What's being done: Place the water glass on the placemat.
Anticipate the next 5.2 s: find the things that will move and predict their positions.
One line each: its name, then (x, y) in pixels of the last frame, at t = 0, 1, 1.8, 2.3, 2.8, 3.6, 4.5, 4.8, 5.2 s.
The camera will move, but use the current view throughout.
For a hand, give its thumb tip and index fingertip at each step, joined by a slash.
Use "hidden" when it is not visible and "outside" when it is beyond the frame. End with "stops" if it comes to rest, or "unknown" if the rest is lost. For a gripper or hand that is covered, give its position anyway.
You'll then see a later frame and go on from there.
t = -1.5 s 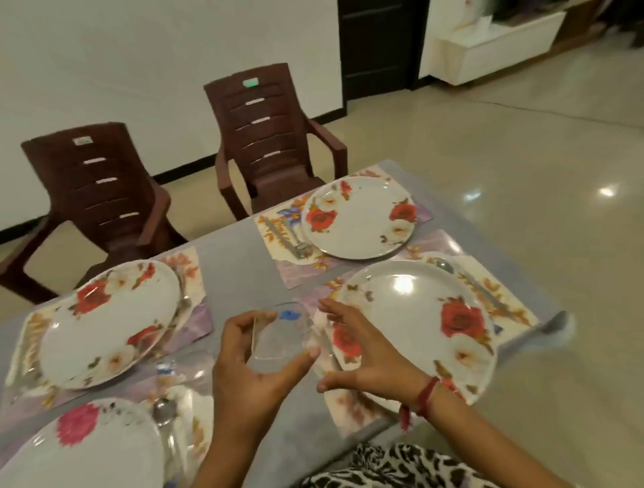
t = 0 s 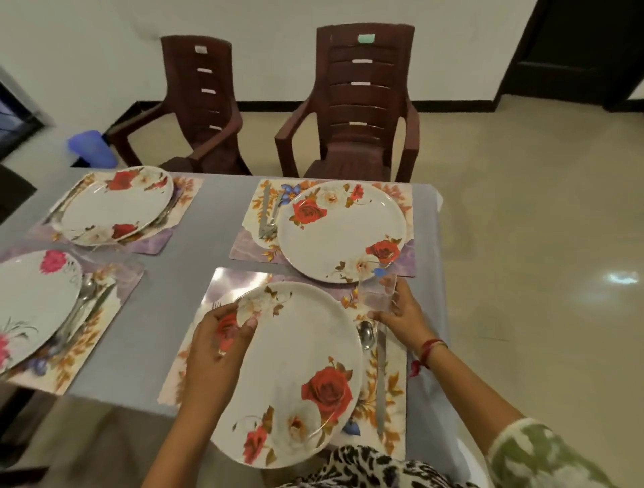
left hand: (250, 320)/(242, 304) outside outside outside outside outside outside outside outside
right hand: (366, 314)/(378, 280) (125, 361)/(128, 341) outside outside outside outside outside outside outside

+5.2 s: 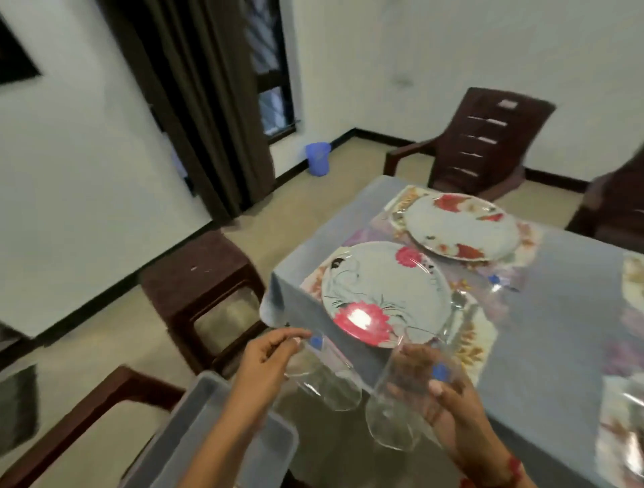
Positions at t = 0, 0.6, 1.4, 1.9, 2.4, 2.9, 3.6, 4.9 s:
clear water glass: (408, 392) (554, 456) outside outside outside outside outside outside
clear water glass: (324, 372) (499, 348) outside outside outside (564, 211) (551, 211) (399, 201)
left hand: (296, 341)/(317, 338) (494, 315)/(527, 326) outside outside outside (619, 215)/(572, 198) (595, 205)/(557, 196) (362, 172)/(361, 167)
right hand: (420, 405)/(402, 354) (638, 480)/(557, 394) outside outside outside outside outside (379, 206)/(398, 192)

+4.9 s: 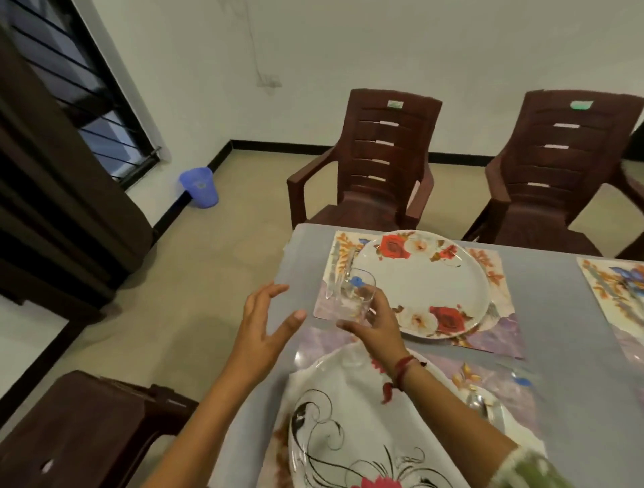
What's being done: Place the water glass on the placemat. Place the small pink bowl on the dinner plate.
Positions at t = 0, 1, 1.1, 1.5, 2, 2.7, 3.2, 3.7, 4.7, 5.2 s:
clear water glass: (355, 296) (336, 288) stops
left hand: (307, 316)/(292, 285) (281, 309)/(280, 294) (286, 306)/(284, 292) (342, 315)/(339, 293) (521, 474)/(509, 432) outside outside unknown
right hand: (336, 323)/(354, 290) (328, 303)/(347, 278) (331, 305)/(353, 278) (430, 346)/(456, 319) outside outside outside unknown

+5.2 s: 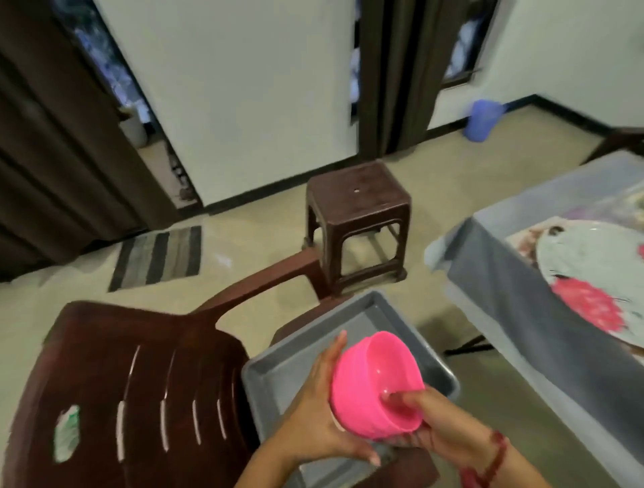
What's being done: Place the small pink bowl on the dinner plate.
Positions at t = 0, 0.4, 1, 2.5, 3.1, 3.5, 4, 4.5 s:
small pink bowl: (382, 382) (570, 367) outside outside stops
small pink bowl: hidden (547, 373) outside outside outside outside stops
small pink bowl: hidden (622, 411) outside outside hidden hidden hidden outside
small pink bowl: (362, 393) (549, 396) outside outside outside outside outside outside
left hand: (385, 460)/(345, 332) (622, 468)/(570, 323) outside outside unknown
right hand: (381, 414)/(370, 394) outside outside outside outside outside unknown

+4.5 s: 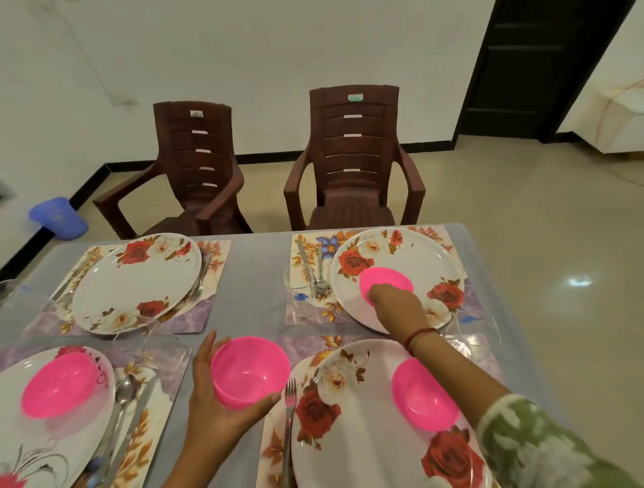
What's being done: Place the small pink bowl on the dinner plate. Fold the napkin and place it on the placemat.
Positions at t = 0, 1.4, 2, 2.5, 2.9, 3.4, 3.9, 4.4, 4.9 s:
small pink bowl: (385, 285) (372, 295) stops
small pink bowl: (250, 371) (105, 356) (99, 302) (90, 296) stops
left hand: (284, 416)/(220, 328) (78, 413)/(7, 339) outside outside outside outside unknown
right hand: (384, 295)/(374, 289) (61, 379)/(73, 393) (60, 312)/(67, 322) (37, 312)/(60, 296) outside outside outside outside outside

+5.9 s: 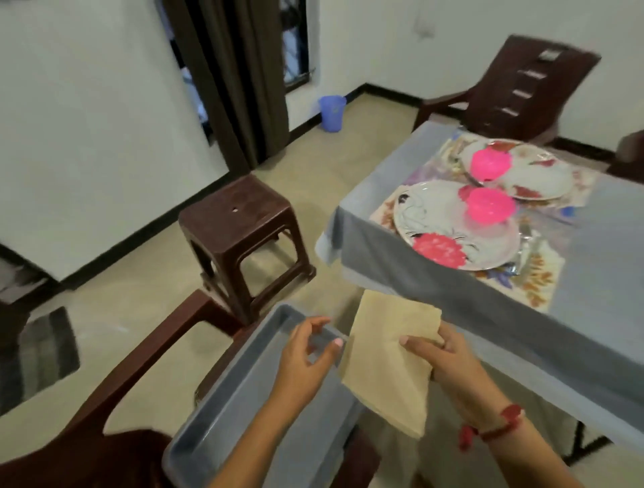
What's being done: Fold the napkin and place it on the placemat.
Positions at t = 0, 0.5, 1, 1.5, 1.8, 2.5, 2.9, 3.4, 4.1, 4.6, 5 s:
stack of beige napkins: (392, 360) outside outside (624, 219) (638, 201) (631, 211) (607, 212) (608, 223) (637, 211) (605, 215) (585, 213)
beige napkin: hidden hidden hidden hidden hidden (612, 218) (598, 214) (604, 207) (614, 203) (632, 202) outside
left hand: (339, 338)/(333, 319) outside outside outside/(609, 221) outside/(618, 205) (638, 201)/(603, 219) (593, 205)/(590, 208) (584, 201)/(605, 211) (614, 174)/(631, 205) (587, 194)/(613, 206) (569, 201)/(579, 206)
right hand: (400, 342)/(396, 324) outside outside outside/(624, 248) outside outside outside outside (610, 212)/(643, 194) outside/(641, 192) outside

